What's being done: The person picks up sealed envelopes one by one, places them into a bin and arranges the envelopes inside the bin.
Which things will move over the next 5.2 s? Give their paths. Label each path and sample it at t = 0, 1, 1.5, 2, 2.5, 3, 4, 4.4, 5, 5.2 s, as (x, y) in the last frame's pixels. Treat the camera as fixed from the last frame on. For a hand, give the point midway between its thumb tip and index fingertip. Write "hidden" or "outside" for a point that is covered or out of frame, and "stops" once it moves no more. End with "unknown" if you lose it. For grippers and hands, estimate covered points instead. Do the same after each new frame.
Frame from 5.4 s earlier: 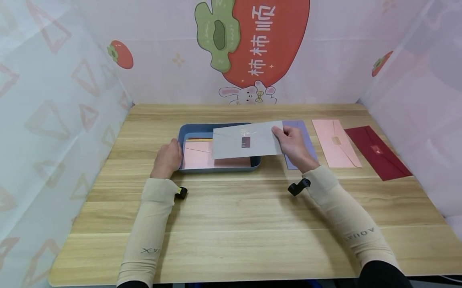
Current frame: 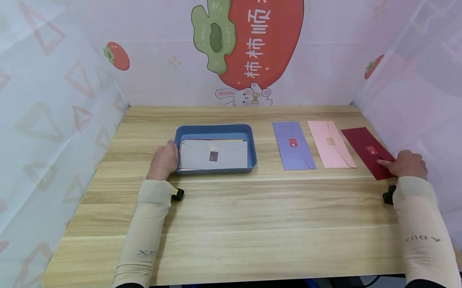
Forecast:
dark red envelope: hidden (375, 140) (383, 133) (370, 131) (352, 134) (343, 135) hidden hidden (298, 142) (292, 143)

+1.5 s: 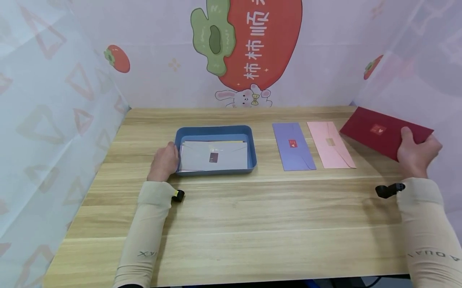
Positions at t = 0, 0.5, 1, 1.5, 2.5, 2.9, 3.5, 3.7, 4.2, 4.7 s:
dark red envelope: (382, 133) (369, 131) (352, 134) (343, 135) hidden hidden (297, 143) (291, 144) (282, 144) (272, 144)
right hand: (406, 129) (395, 127) (374, 128) (363, 130) unknown

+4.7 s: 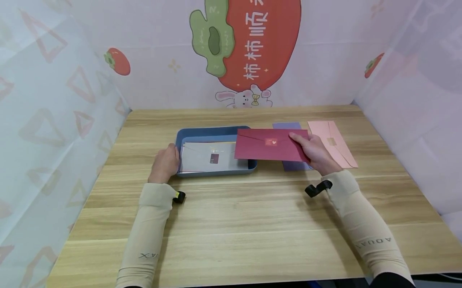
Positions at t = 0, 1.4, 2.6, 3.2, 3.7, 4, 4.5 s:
dark red envelope: (272, 144) (234, 152) (211, 157) stops
right hand: (289, 135) (251, 136) (267, 141) (296, 139) (327, 140) (339, 143) (346, 155)

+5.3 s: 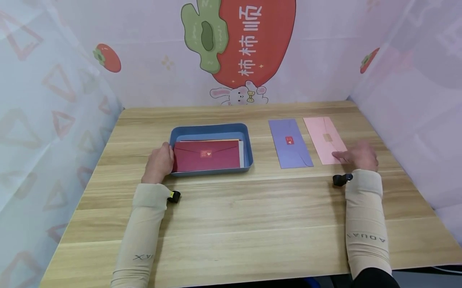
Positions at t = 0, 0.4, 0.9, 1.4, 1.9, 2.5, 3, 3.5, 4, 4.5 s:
pink envelope with gold seal: (328, 140) (329, 139) (327, 132) (331, 123) (333, 121) (320, 123) (311, 124) (303, 126) (296, 128) (288, 131)
right hand: (342, 156) (342, 156) (341, 144) (347, 125) (356, 118) (343, 118) (334, 119) (325, 120) (318, 120) (309, 122)

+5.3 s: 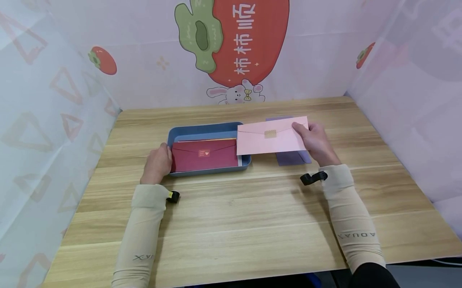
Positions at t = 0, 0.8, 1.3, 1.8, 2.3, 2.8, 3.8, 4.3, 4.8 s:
pink envelope with gold seal: (271, 136) (263, 142) (257, 144) (245, 144) (232, 143) (220, 146) (207, 155) stops
right hand: (290, 125) (280, 131) (274, 133) (261, 130) (248, 126) (234, 126) (238, 130) (264, 131) (284, 141)

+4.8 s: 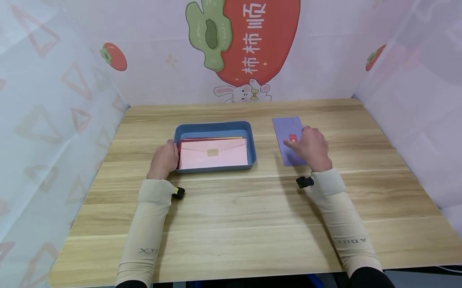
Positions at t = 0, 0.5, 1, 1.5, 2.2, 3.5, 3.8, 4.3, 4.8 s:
lavender envelope: (292, 140) (292, 140) (292, 140) (294, 139) (293, 136) (305, 120) (305, 121) (302, 122) (300, 122)
right hand: (290, 142) (303, 151) (306, 157) (305, 157) (305, 156) (322, 115) stops

